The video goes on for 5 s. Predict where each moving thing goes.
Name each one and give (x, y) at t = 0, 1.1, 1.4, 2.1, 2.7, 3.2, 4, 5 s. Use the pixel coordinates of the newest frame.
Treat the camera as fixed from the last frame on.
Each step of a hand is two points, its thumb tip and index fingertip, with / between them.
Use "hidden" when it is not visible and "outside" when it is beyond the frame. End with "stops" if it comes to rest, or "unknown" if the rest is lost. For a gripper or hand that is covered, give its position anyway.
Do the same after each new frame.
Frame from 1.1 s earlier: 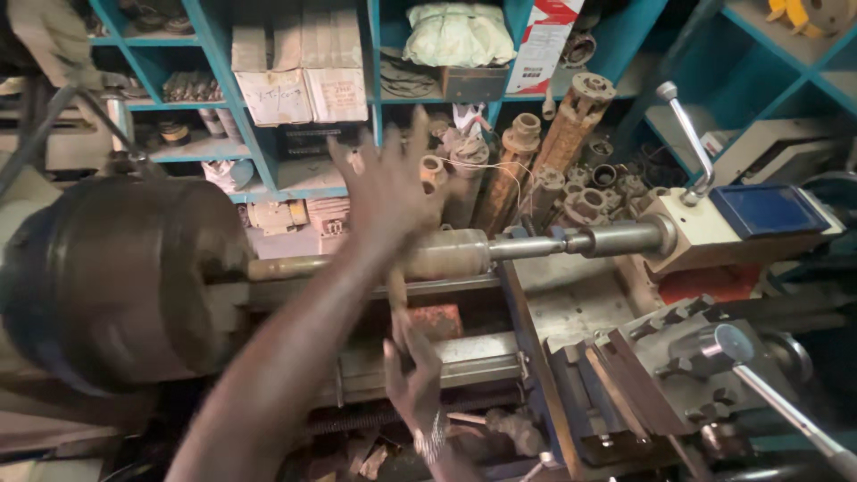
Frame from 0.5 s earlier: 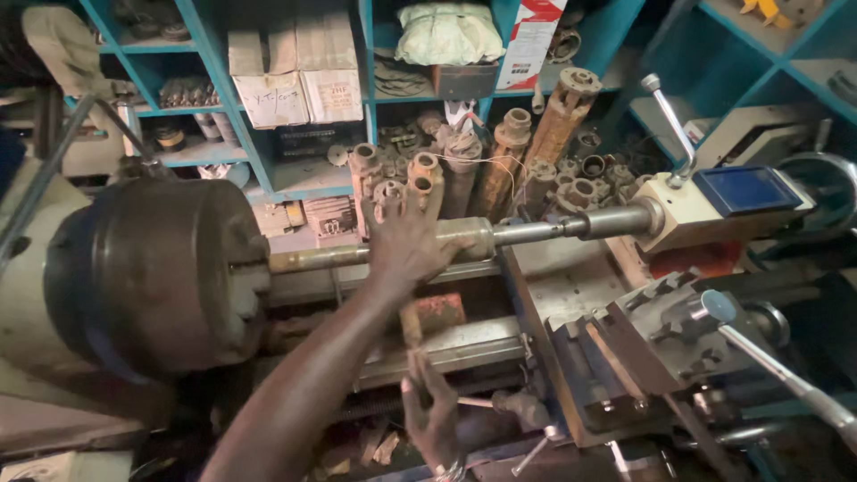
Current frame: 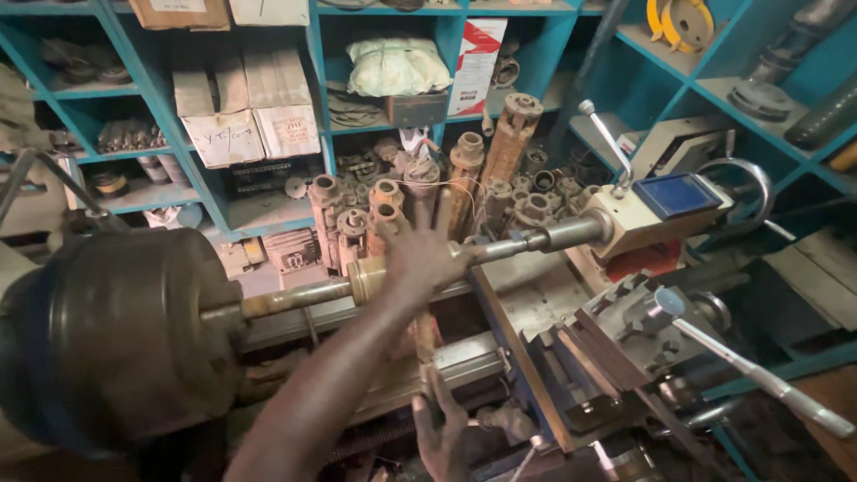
flat metal file: (424, 332) outside (445, 463) hidden hidden hidden hidden hidden
reddish-brown sandpaper strip with blue backing: hidden hidden hidden hidden outside outside (422, 442) (381, 339)
left hand: (483, 244)/(444, 187) outside outside outside outside outside outside/(415, 465) (373, 353)/(374, 338)
right hand: (420, 394)/(433, 361) outside outside/(445, 467) outside/(393, 452) outside outside (438, 421)/(436, 399) (353, 194)/(341, 129)

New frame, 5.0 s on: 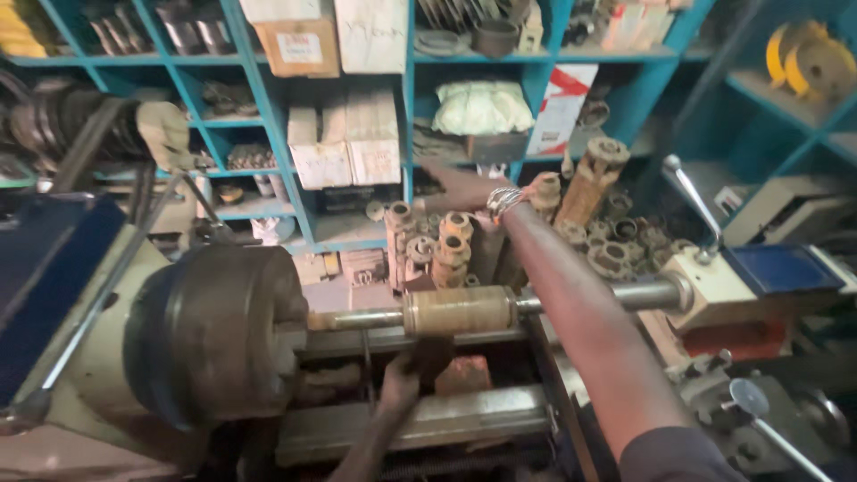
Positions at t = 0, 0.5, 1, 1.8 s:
reddish-brown sandpaper strip with blue backing: (431, 353) (422, 287) (428, 283) (420, 338)
right hand: (419, 212)/(416, 153) (429, 259)/(416, 235) (413, 238)/(417, 222) (420, 377)/(414, 377)

